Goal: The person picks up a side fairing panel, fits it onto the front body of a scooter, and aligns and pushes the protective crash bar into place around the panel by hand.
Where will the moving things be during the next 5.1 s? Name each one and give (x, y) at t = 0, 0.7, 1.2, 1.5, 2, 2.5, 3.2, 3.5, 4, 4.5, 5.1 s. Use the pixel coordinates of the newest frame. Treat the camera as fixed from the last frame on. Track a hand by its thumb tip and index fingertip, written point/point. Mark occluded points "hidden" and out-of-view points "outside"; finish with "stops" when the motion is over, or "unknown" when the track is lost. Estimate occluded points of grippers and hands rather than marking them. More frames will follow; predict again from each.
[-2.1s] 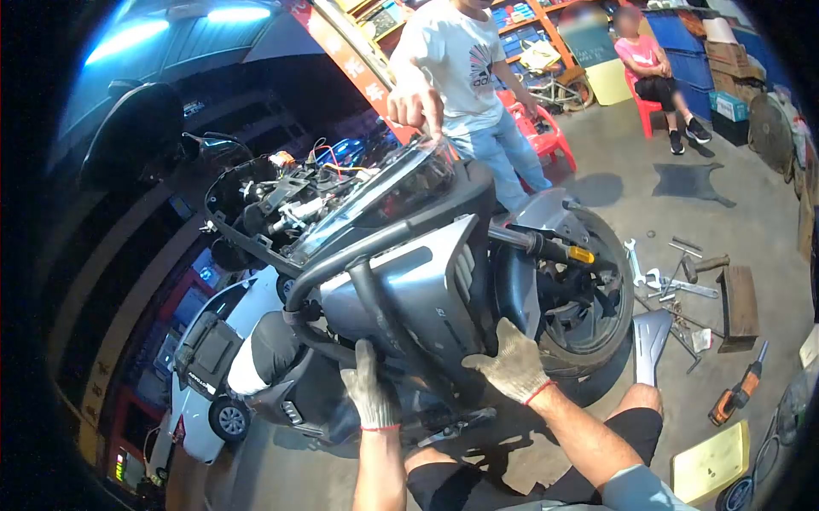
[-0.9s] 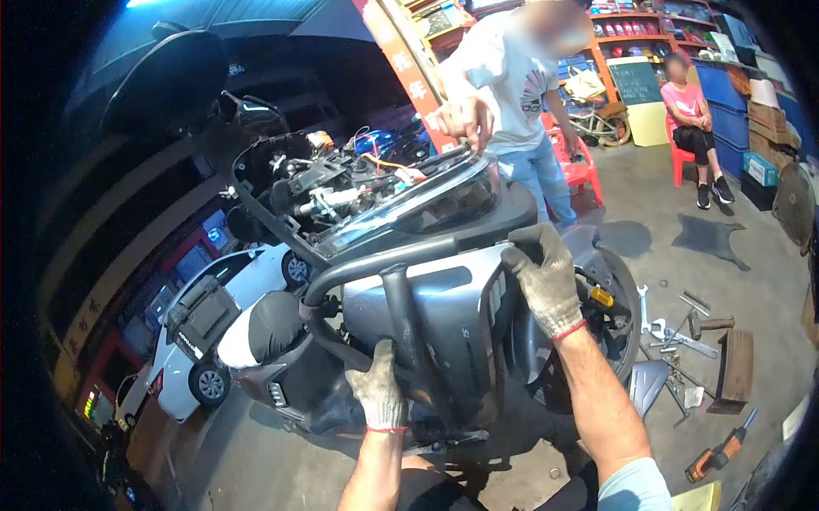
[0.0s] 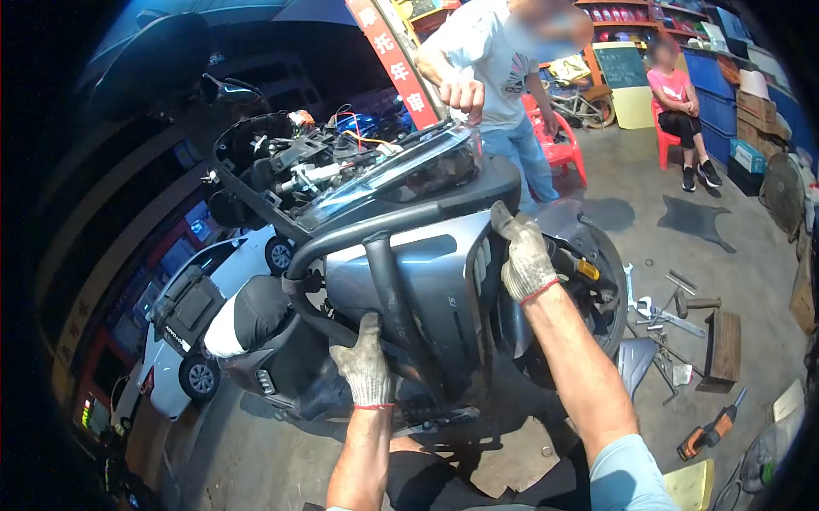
silver-gray side fairing panel: (433, 294) (418, 287) (356, 290) (344, 292) (335, 298) (373, 301) (422, 292) (431, 295) (451, 290) (464, 284) (434, 303)
left hand: (369, 313)/(354, 317) (358, 315)/(355, 309) (357, 315)/(359, 308) (359, 318)/(360, 311) (355, 322)/(357, 312) (371, 317)/(366, 310) (364, 315)/(353, 316) (368, 311)/(350, 323) (374, 316)/(362, 342) (329, 335)/(303, 318) (336, 264)/(308, 242)
right hand: (494, 204)/(496, 219) (491, 229)/(492, 228) (490, 380)/(506, 360) (473, 375)/(486, 348) (469, 367)/(482, 347) (457, 325)/(476, 328) (492, 209)/(478, 201) (491, 203)/(487, 203) (498, 193)/(488, 200) (495, 194)/(509, 192) (492, 222)/(483, 181)

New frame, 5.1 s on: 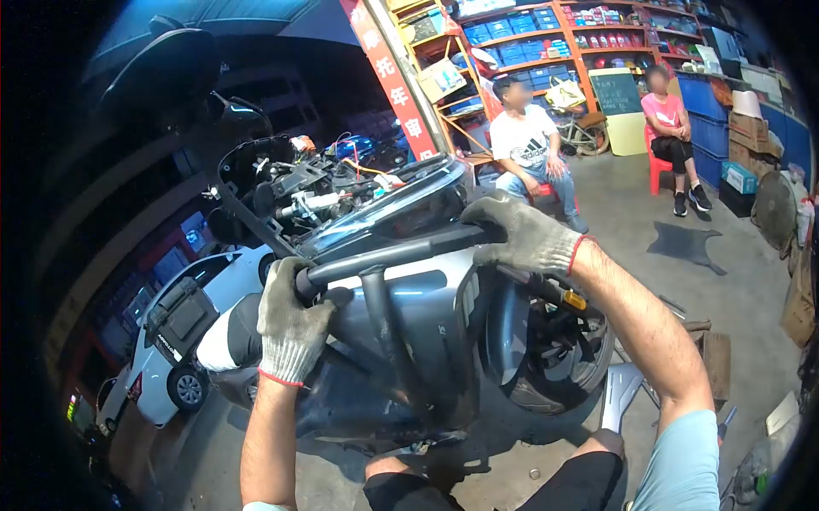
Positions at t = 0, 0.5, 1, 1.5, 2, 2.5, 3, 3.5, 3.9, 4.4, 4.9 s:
black tubular crash bar: (376, 291) (375, 287) (377, 287) (377, 289) (377, 289) (365, 291) (322, 289) (261, 308) stops
left hand: (333, 292)/(308, 270) (347, 290)/(317, 267) (343, 292)/(313, 269) (341, 291)/(310, 268) (333, 292)/(309, 260) (304, 307)/(283, 270) (294, 315)/(278, 275) (271, 319)/(275, 288) (274, 313)/(281, 288) (288, 325)/(281, 291) (282, 320)/(278, 292)
right hand: (480, 257)/(473, 217) (481, 255)/(477, 220) (446, 323)/(436, 301) (438, 311)/(431, 296) (425, 312)/(435, 312) (346, 370)/(373, 365) (298, 372)/(312, 365) (295, 342)/(312, 341) (297, 309)/(301, 323) (310, 288)/(311, 316) (300, 298)/(298, 330)

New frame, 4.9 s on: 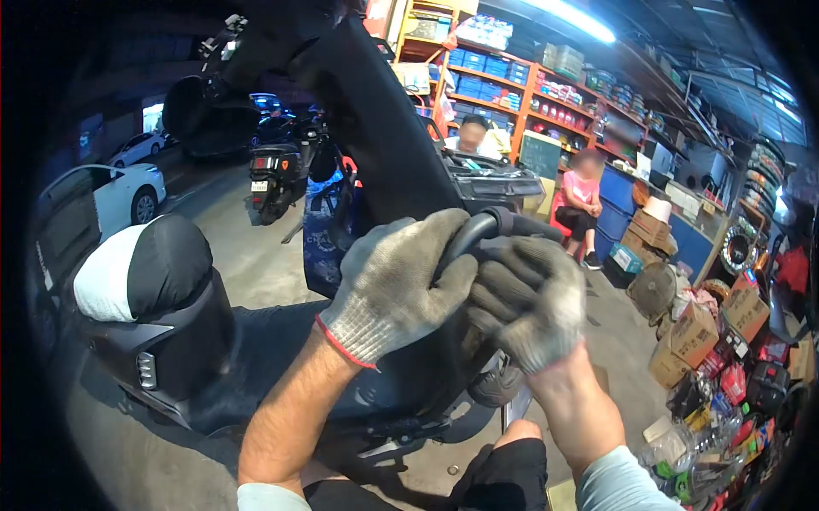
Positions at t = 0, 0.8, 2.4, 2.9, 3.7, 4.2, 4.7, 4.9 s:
silver-gray side fairing panel: (468, 347) (468, 347) (468, 347) (468, 347) (474, 290) (474, 288) (482, 279) (489, 276)
black tubular crash bar: (509, 225) (552, 246) (507, 253) (525, 225) (481, 296) (484, 298) (496, 279) (498, 273)
left hand: (462, 259)/(459, 219) (479, 260)/(472, 212) (469, 265)/(459, 222) (524, 205)/(495, 182) (449, 266)/(426, 277) (471, 255)/(443, 260) (484, 238)/(459, 258) (481, 236)/(460, 258)
right hand: (530, 239)/(543, 274) (563, 312)/(562, 315) (529, 256)/(526, 246) (547, 261)/(536, 245) (478, 294)/(461, 309) (468, 290)/(445, 286) (474, 266)/(459, 265) (480, 257)/(465, 261)

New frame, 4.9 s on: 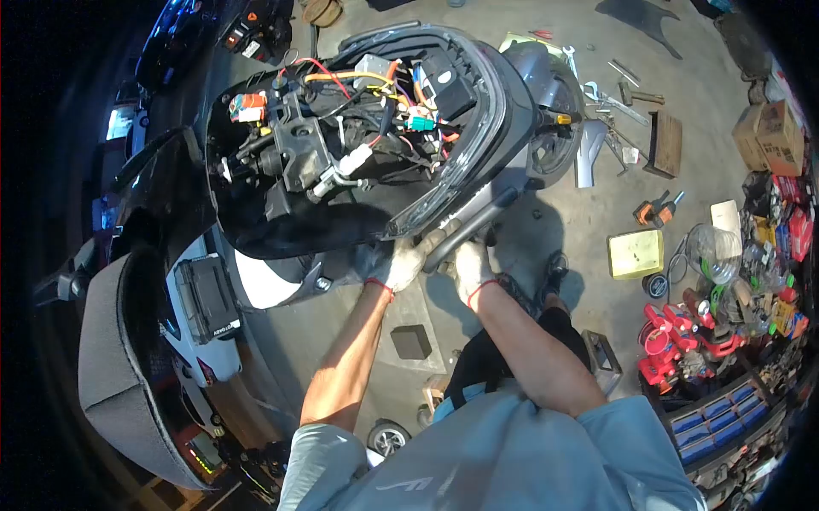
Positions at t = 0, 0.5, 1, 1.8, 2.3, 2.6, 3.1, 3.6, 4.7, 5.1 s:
silver-gray side fairing panel: (471, 207) (474, 204) (461, 216) hidden hidden hidden hidden hidden (512, 177) (512, 177)
left hand: (441, 233)/(439, 225) (438, 235)/(435, 231) (432, 239)/(436, 240) (402, 245)/(405, 230) (414, 246)/(420, 228) (419, 238)/(426, 219) (425, 236)/(425, 233) (416, 231)/(418, 237) (417, 234)/(413, 186) (435, 243)/(439, 194)
right hand: (452, 221)/(442, 231) (456, 237)/(453, 235) (455, 237)/(446, 239) (451, 252)/(454, 250) (450, 257)/(448, 233) (435, 247)/(429, 217) (441, 239)/(443, 205) (446, 232)/(452, 199) (456, 236)/(458, 238) (452, 231)/(443, 242)

